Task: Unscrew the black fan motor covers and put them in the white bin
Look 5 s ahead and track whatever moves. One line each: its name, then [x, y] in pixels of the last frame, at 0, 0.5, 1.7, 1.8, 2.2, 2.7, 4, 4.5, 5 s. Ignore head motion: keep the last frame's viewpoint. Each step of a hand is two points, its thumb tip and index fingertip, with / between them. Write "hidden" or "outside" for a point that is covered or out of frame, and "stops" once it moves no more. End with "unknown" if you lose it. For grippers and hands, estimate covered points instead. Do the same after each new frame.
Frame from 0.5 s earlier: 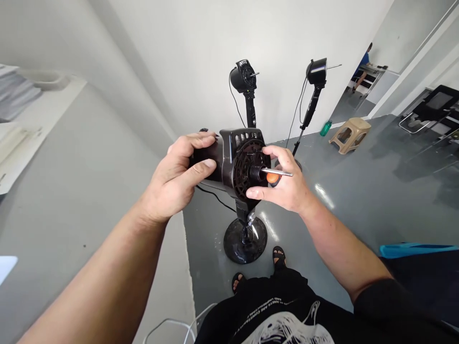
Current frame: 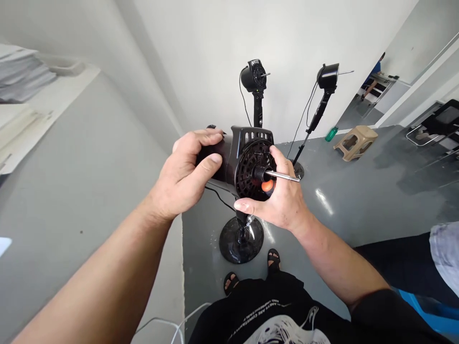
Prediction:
black vented fan motor cover: [253, 165] [243, 165] [236, 157] [238, 156] [230, 156] stops
orange and black screwdriver: [268, 187] [275, 186] [253, 192] [255, 191] [265, 218] [273, 240] [268, 245] [246, 241] [285, 238]
small silver screw: hidden hidden hidden hidden hidden hidden hidden [232, 237] [272, 240]
left hand: [217, 157]/[222, 142] [219, 156]/[224, 140] [227, 172]/[212, 134] [230, 173]/[214, 134] unknown
right hand: [231, 206]/[271, 147] [253, 199]/[267, 157] [228, 204]/[246, 162] [229, 203]/[248, 162] unknown

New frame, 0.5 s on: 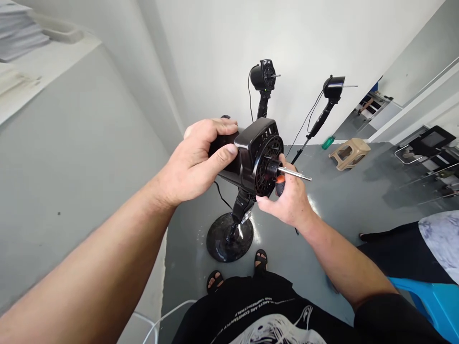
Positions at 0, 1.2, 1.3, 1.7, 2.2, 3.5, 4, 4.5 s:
black vented fan motor cover: [260, 159] [251, 151] [253, 150] [247, 149] stops
orange and black screwdriver: [280, 184] [256, 189] [258, 188] [264, 216] [268, 239] [264, 244] [250, 236] [290, 236]
small silver screw: hidden hidden hidden hidden hidden hidden [237, 231] [278, 236]
left hand: [235, 147]/[238, 133] [237, 165]/[226, 126] [240, 167]/[227, 126] unknown
right hand: [257, 195]/[274, 156] [231, 198]/[252, 158] [233, 197]/[253, 158] unknown

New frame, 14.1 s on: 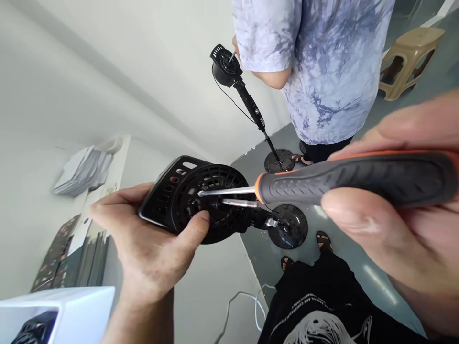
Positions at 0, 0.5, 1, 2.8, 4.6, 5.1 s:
orange and black screwdriver: [337, 183] [328, 194] [334, 183] [308, 124] [288, 192] [255, 203]
right hand: [304, 219]/[338, 207] [331, 227]/[320, 145] unknown

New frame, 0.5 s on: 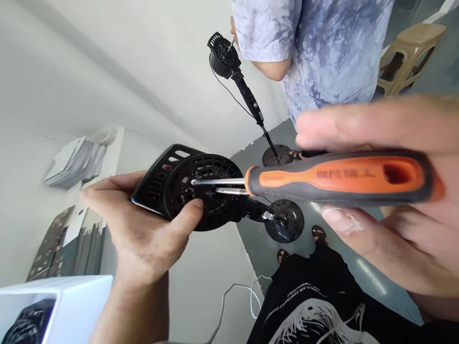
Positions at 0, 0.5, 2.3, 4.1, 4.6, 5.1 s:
orange and black screwdriver: [319, 179] [323, 163] [302, 110] [283, 183] [250, 194] [239, 193]
left hand: [204, 204]/[137, 181] [203, 208]/[137, 185] [197, 211]/[130, 188] unknown

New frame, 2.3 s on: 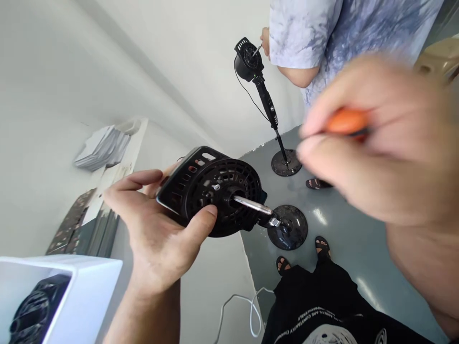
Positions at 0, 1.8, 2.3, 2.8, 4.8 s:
black vented fan motor cover: [214, 193] hidden hidden hidden [185, 210]
orange and black screwdriver: [347, 125] [303, 194] [265, 200] [255, 197] [257, 196]
right hand: [292, 132]/[294, 157] [281, 196]/[284, 201] [247, 192]/[252, 198] [236, 193]/[244, 198] [238, 195]/[248, 199]

